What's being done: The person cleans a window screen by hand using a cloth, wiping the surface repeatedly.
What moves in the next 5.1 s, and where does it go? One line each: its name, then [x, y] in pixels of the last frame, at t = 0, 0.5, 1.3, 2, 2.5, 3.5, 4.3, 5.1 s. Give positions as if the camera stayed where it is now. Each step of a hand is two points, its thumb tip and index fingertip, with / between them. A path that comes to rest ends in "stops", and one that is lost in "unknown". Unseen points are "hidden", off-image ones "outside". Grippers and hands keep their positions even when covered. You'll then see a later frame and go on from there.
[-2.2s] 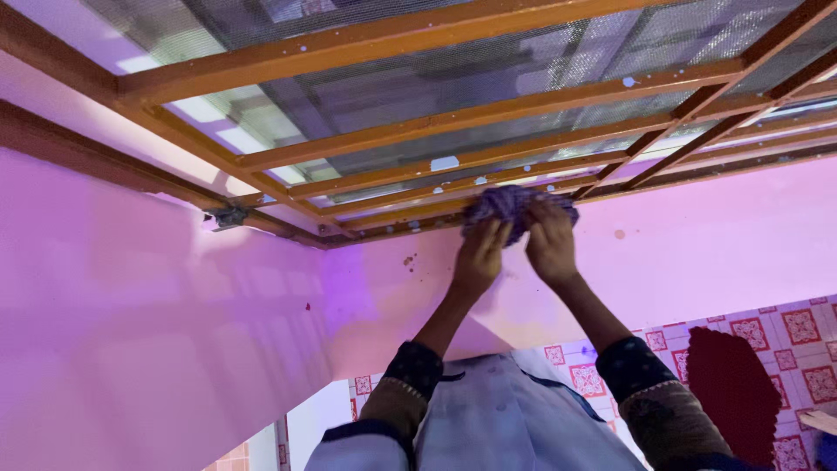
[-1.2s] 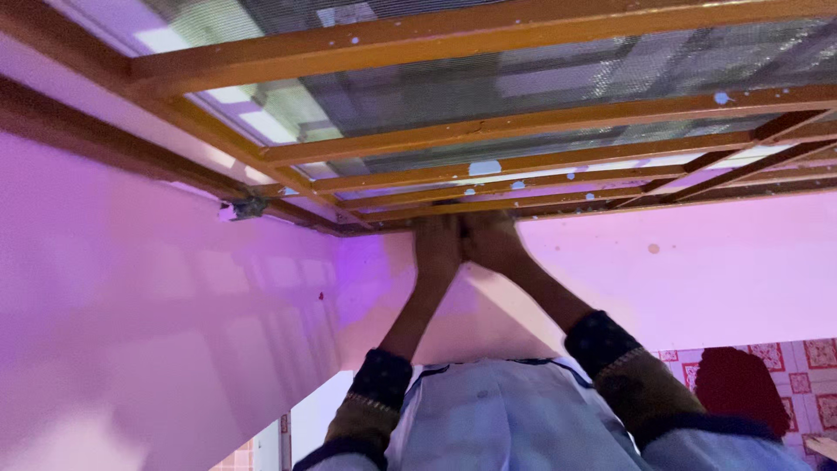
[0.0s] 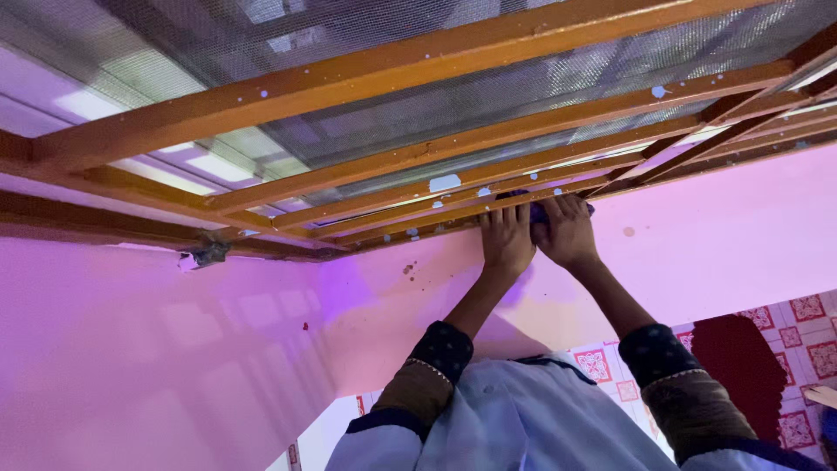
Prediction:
purple patterned cloth: [539, 211] [416, 230] [423, 240] [516, 210] [499, 222] [572, 181] [501, 139] outside
left hand: [526, 233]/[517, 191] [415, 242]/[393, 212] [408, 241]/[400, 218] [503, 233]/[499, 194] [490, 240]/[485, 205] [572, 271]/[569, 233] [469, 83]/[432, 39] outside
right hand: [534, 225]/[531, 189] [417, 250]/[408, 216] [425, 249]/[420, 224] [516, 226]/[518, 198] [499, 235]/[502, 208] [540, 201]/[640, 108] [545, 115]/[534, 39] outside

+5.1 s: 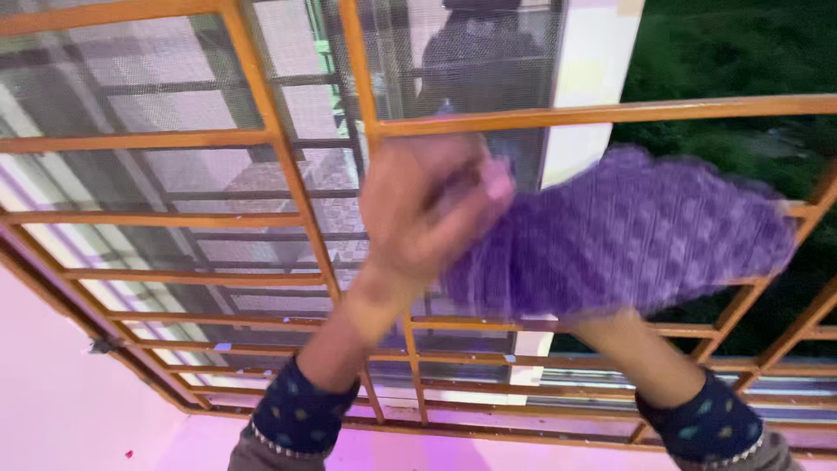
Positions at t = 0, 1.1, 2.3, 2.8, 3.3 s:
purple patterned cloth: [621, 239] [476, 121] [480, 122] [499, 74] [507, 85]
left hand: [516, 187]/[486, 164] [449, 151]/[416, 94] [491, 184]/[488, 142] [452, 81]/[478, 9] [445, 76]/[491, 1]
right hand: [535, 255]/[562, 234] [496, 156]/[505, 111] [535, 114]/[552, 80] [527, 105]/[534, 12] [545, 128]/[532, 12]

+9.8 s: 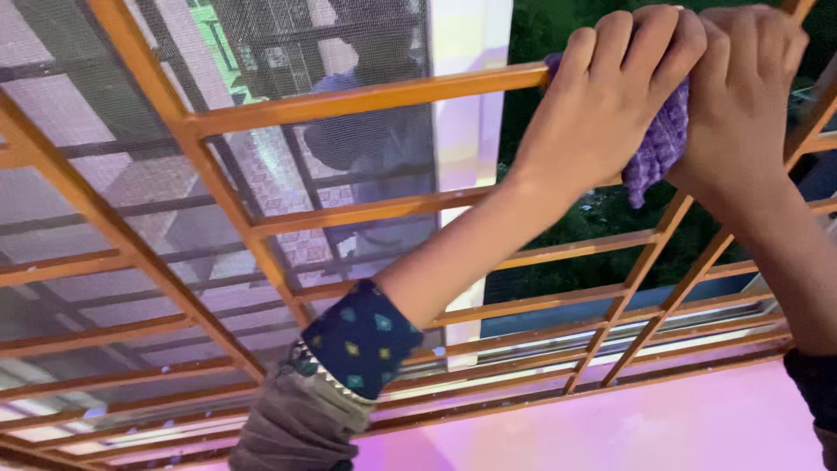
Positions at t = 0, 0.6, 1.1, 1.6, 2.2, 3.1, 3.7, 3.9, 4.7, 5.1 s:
purple patterned cloth: [663, 111] [349, 158] [652, 107] [374, 163] [677, 114] [456, 152] [627, 157] [393, 246] [631, 207] [382, 232]
left hand: [629, 60]/[669, 9] [311, 137]/[308, 82] [608, 84]/[650, 17] [345, 145]/[360, 79] [625, 75]/[692, 9] [416, 130]/[438, 61] [575, 170]/[606, 114] [373, 270]/[384, 213] [601, 174]/[622, 142] [364, 233]/[372, 182]
right hand: [652, 107]/[684, 37] [374, 146]/[345, 78] [633, 113]/[673, 33] [414, 148]/[403, 64] [647, 136]/[685, 59] [471, 161]/[477, 66] [590, 199]/[646, 136] [400, 271]/[406, 225] [615, 199]/[649, 144] [399, 222]/[401, 174]

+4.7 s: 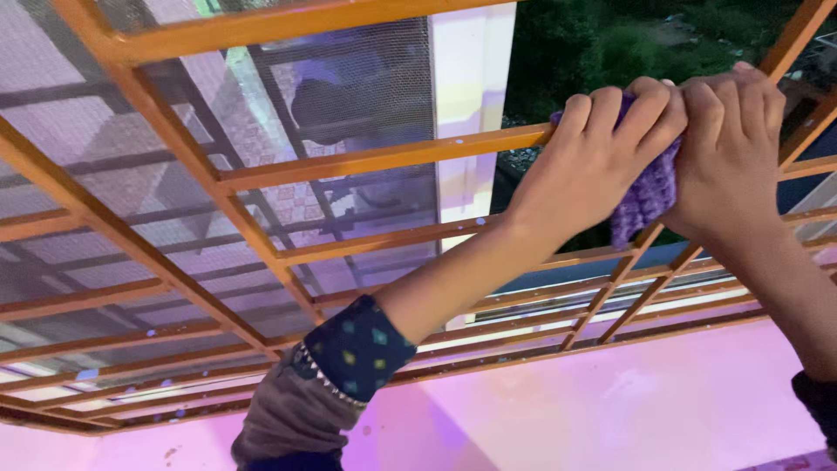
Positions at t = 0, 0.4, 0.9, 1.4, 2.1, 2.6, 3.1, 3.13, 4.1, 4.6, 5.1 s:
purple patterned cloth: [654, 157] [393, 177] [549, 173] [491, 171] [627, 156] [367, 182] [565, 162] [585, 154] [368, 278] [577, 242] [324, 283]
left hand: [626, 121]/[654, 84] [374, 178]/[385, 123] [517, 167]/[542, 112] [457, 169]/[479, 113] [595, 137]/[619, 85] [345, 189]/[351, 134] [531, 156]/[566, 102] [557, 151]/[597, 96] [359, 287]/[353, 233] [549, 224]/[573, 194] [299, 283]/[299, 243]
right hand: [636, 150]/[681, 88] [410, 168]/[415, 115] [541, 170]/[559, 112] [485, 162]/[508, 106] [599, 157]/[629, 90] [392, 178]/[387, 120] [571, 156]/[588, 93] [594, 153]/[616, 87] [373, 276]/[376, 223] [574, 228]/[594, 196] [337, 270]/[333, 227]

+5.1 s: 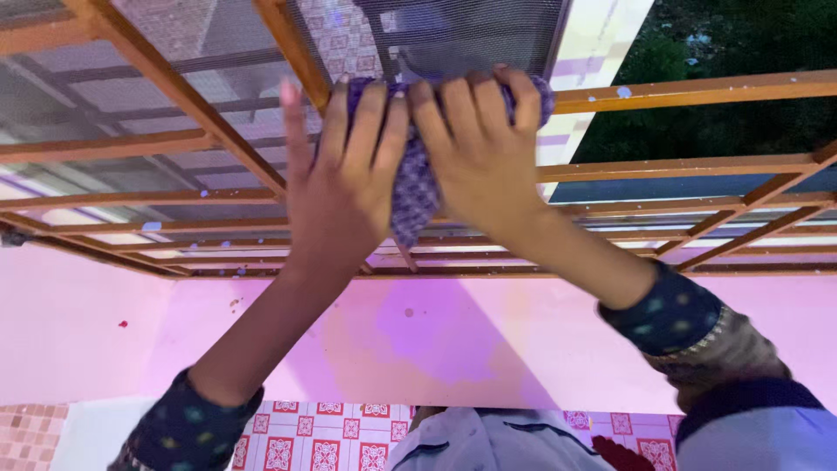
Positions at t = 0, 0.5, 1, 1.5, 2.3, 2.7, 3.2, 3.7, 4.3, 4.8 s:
purple patterned cloth: [416, 150] [762, 136] [464, 135] [656, 133] [421, 139] [610, 175] [504, 193] [613, 198] [515, 195] [549, 189]
left hand: [390, 148]/[394, 100] [738, 91]/[795, 41] [445, 137]/[457, 77] [623, 119]/[663, 58] [383, 150]/[386, 92] [569, 211]/[596, 160] [483, 202]/[495, 152] [588, 195]/[606, 139] [493, 203]/[505, 149] [529, 194]/[535, 148]
right hand: [430, 138]/[432, 85] [764, 117]/[802, 70] [489, 129]/[498, 71] [673, 117]/[689, 54] [431, 147]/[410, 81] [615, 202]/[610, 167] [515, 189]/[523, 145] [619, 187]/[623, 145] [523, 182]/[523, 151] [565, 192]/[555, 152]

